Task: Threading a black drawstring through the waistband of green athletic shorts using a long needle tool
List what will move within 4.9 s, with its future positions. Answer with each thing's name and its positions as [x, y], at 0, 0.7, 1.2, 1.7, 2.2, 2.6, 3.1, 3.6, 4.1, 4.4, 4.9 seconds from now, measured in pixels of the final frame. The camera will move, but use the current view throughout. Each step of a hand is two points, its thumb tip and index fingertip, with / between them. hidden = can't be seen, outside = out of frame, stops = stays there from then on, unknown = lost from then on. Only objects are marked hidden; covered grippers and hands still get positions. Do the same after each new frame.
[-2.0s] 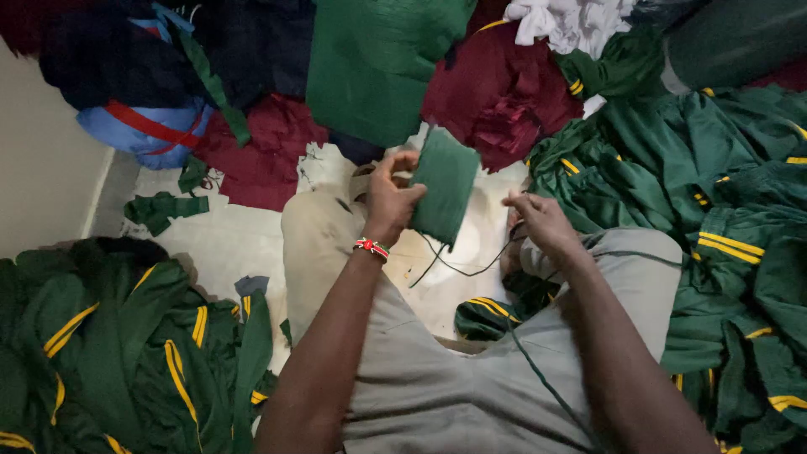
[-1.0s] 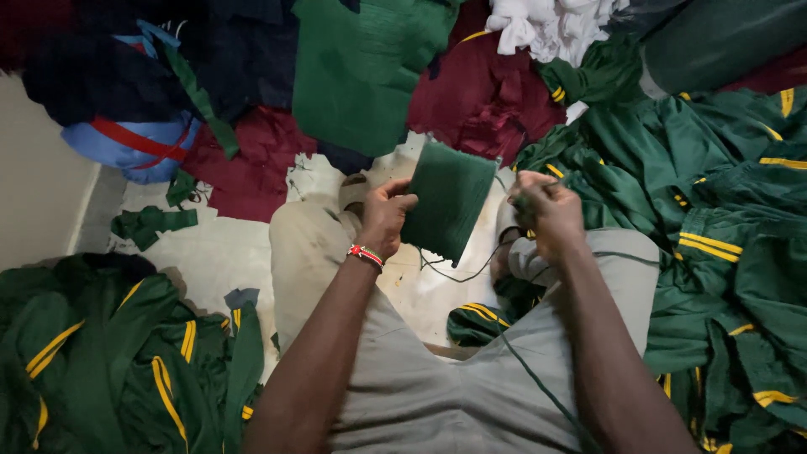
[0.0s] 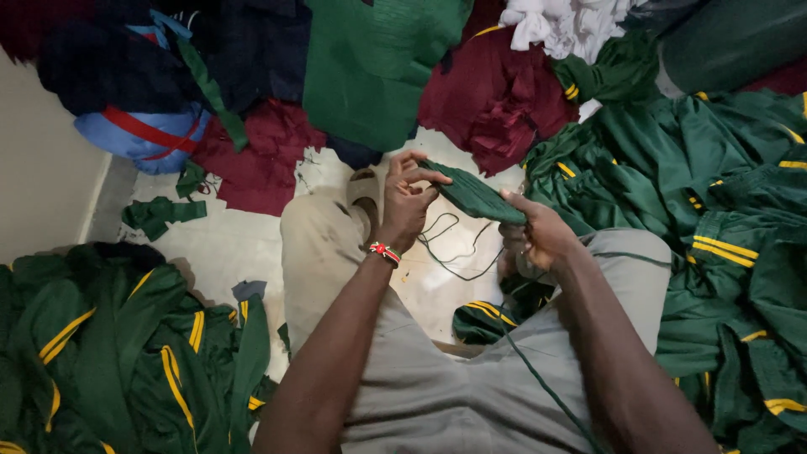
flat spool of green cord: [472, 193] [456, 169] [486, 195] [449, 150] [461, 178] [498, 178] [519, 192] [479, 233] [515, 192] [505, 200] [516, 191]
loose dark green drawstring cord: [454, 250] [461, 262] [457, 250] [450, 244] [441, 246] [409, 223] [411, 215] [398, 211] [401, 219] [410, 219] [410, 219]
long metal needle: hidden [506, 184] hidden hidden hidden hidden hidden hidden [560, 159] [545, 177] hidden
left hand: [438, 191]/[449, 175] [448, 160]/[444, 155] [466, 199]/[475, 179] [434, 181]/[424, 162] [432, 163]/[437, 165] [469, 195]/[467, 171] [453, 175]/[465, 205] [310, 68]/[347, 41] [486, 193]/[496, 187] [490, 173]/[505, 206] [491, 209]/[475, 236]
right hand: [500, 190]/[509, 215] [516, 179]/[506, 200] [517, 183]/[515, 195] [487, 201]/[491, 177] [516, 168]/[511, 199] [527, 167]/[521, 187] [539, 177]/[546, 198] [495, 220]/[488, 217] [552, 161]/[543, 179] [534, 182]/[540, 191] [563, 162]/[564, 197]

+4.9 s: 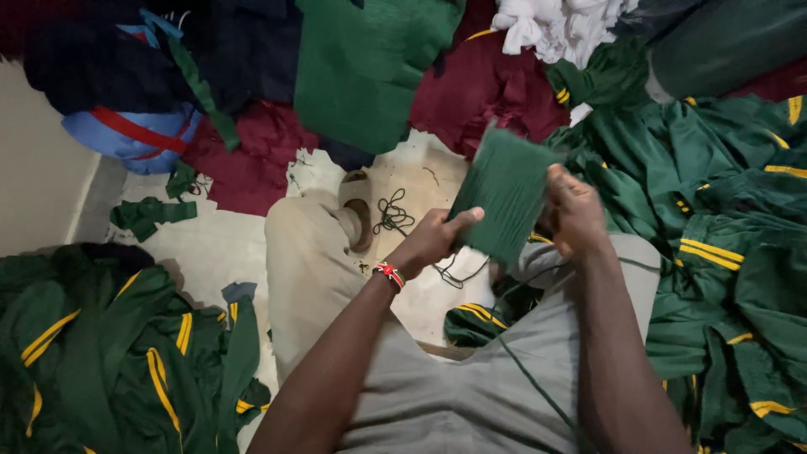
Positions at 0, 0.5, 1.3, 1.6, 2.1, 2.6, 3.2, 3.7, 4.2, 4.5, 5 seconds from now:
flat spool of green cord: [506, 194] [519, 196] [470, 146] [490, 153] [431, 156] [423, 156] [427, 163] [453, 182] [480, 190] [516, 165] [470, 153]
loose dark green drawstring cord: [401, 221] [401, 226] [435, 253] [436, 255] [437, 257] [437, 253] [442, 251] [438, 246] [462, 261] stops
left hand: [481, 211]/[465, 238] [367, 155]/[371, 140] [448, 188]/[435, 156] [441, 182]/[442, 146] [411, 187]/[413, 158] [406, 184]/[404, 181] [408, 185]/[410, 177] [421, 193]/[426, 166] [442, 192]/[426, 166] [442, 177]/[461, 184] [468, 166]/[455, 127]
right hand: [552, 166]/[553, 200] [557, 173]/[557, 190] [528, 206]/[540, 166] [560, 165]/[528, 167] [523, 203]/[510, 203] [472, 236]/[469, 246] [489, 243]/[499, 207] [484, 198]/[488, 197] [503, 184]/[510, 198] [550, 166]/[549, 185] [561, 190]/[554, 178]

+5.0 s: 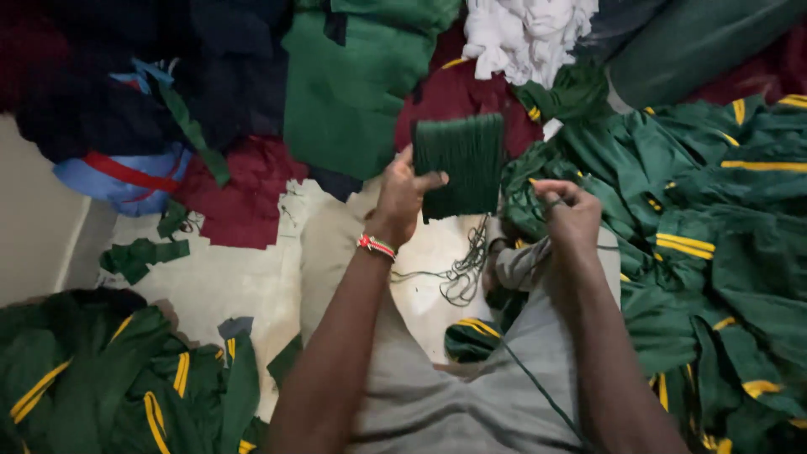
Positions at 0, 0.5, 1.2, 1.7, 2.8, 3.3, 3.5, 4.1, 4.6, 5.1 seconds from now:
flat spool of green cord: [459, 165] [487, 163] [485, 197] [479, 206] [517, 227] [513, 244] [513, 207] [492, 229] [483, 198] [494, 206]
long metal needle: hidden hidden hidden hidden hidden [556, 228] [571, 218] hidden hidden [554, 210]
left hand: [458, 177]/[443, 143] [423, 158]/[414, 155] [477, 211]/[486, 197] [467, 193]/[468, 192] [486, 219]/[477, 208] [505, 220]/[499, 208] [476, 194]/[457, 162] [483, 218]/[489, 205] [473, 205]/[469, 195] [444, 200]/[455, 168]
right hand: [545, 194]/[537, 184] [507, 173]/[513, 179] [511, 189]/[497, 207] [511, 211]/[508, 209] [554, 246]/[551, 230] [519, 222]/[519, 242] [535, 216]/[548, 228] [526, 200]/[504, 230] [537, 227]/[545, 183] [519, 204]/[515, 212]

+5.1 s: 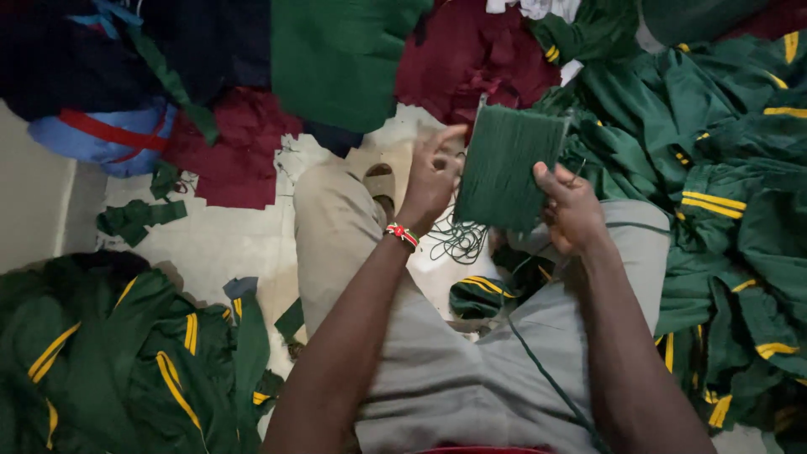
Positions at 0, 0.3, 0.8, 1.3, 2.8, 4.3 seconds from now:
flat spool of green cord: [509, 168] [479, 184] [500, 202] [519, 151] [514, 200] [524, 162]
loose dark green drawstring cord: [459, 238] [459, 238] [459, 238] [459, 238] [445, 223] [450, 234]
long metal needle: [577, 172] [566, 175] [547, 182] hidden hidden hidden
left hand: [453, 163]/[466, 125] [455, 158]/[462, 159] [474, 193]/[479, 187] [410, 129]/[464, 147] [464, 80]/[475, 56] [481, 125]/[487, 126]
right hand: [537, 165]/[532, 174] [513, 193]/[518, 172] [496, 180]/[495, 191] [547, 153]/[561, 146] [552, 184]/[548, 182] [565, 148]/[588, 173]

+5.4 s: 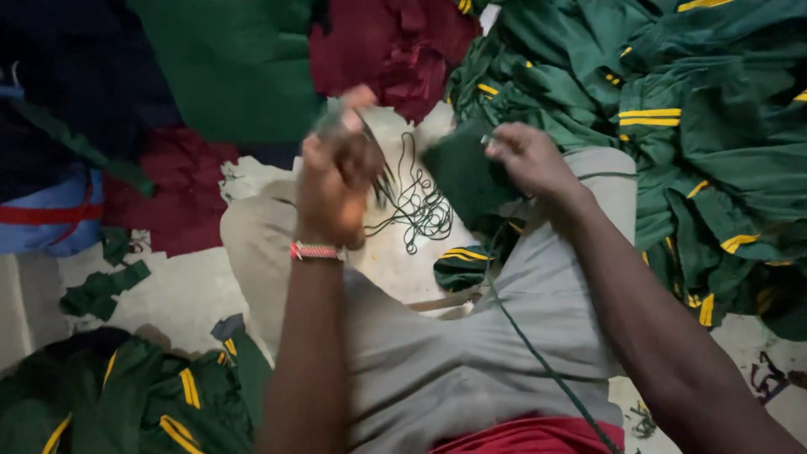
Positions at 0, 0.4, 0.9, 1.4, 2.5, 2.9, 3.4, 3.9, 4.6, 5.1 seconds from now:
flat spool of green cord: [470, 174] [472, 77] [416, 195] [442, 196] [467, 85] [441, 121] [447, 206] [458, 154] [459, 183] [466, 83]
loose dark green drawstring cord: [414, 202] [397, 194] [372, 244] [369, 227] [404, 225] [403, 219] [382, 206] [392, 211] [380, 200] [409, 224]
left hand: [356, 123]/[368, 97] [426, 175]/[461, 184] [344, 141]/[365, 130] [323, 115]/[351, 134] [415, 192]/[442, 183] [407, 154]/[410, 138] [344, 132]/[347, 92] [363, 124]/[372, 147] [339, 121]/[340, 74] [417, 207]/[419, 205]
right hand: [489, 149]/[496, 157] [509, 62]/[528, 71] [440, 167]/[463, 171] [456, 169]/[460, 164] [498, 65]/[505, 79] [481, 96]/[506, 110] [467, 176]/[469, 173] [478, 126]/[486, 132] [471, 158]/[473, 142] [501, 62]/[509, 73]

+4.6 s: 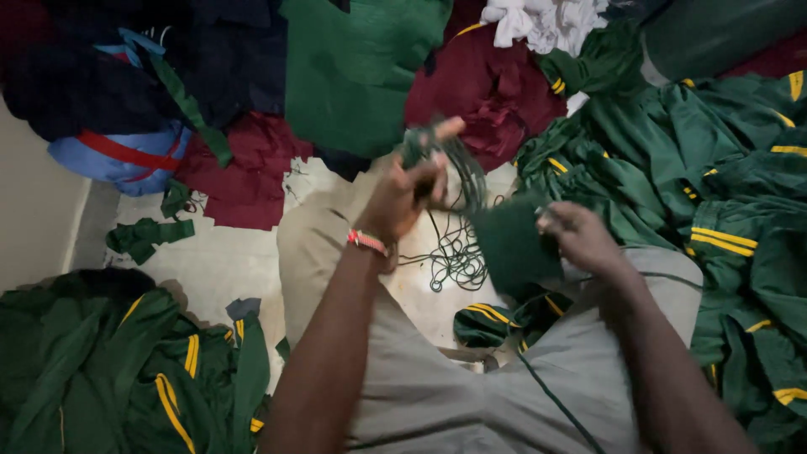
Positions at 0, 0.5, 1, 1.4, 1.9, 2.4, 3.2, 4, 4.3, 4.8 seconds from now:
flat spool of green cord: [517, 245] [554, 159] [531, 176] [506, 252] [548, 165] [578, 126] [573, 156] [538, 232] [556, 169] [510, 265]
loose dark green drawstring cord: [454, 240] [474, 269] [457, 265] [447, 243] [468, 263] [468, 262] [465, 263] [460, 248] [458, 263] [446, 248]
left hand: [444, 161]/[455, 122] [486, 256]/[488, 255] [480, 246]/[502, 232] [429, 151]/[433, 98] [480, 220]/[512, 205] [514, 245]/[548, 209] [502, 211]/[545, 242] [449, 186]/[471, 166] [468, 223]/[474, 230] [436, 155]/[454, 148]
right hand: [536, 225]/[541, 212] [593, 150]/[599, 162] [574, 160]/[585, 182] [528, 231]/[531, 231] [582, 154]/[587, 164] [618, 118]/[633, 133] [614, 151]/[614, 155] [566, 215]/[574, 227] [595, 163]/[618, 177] [538, 236]/[552, 247]

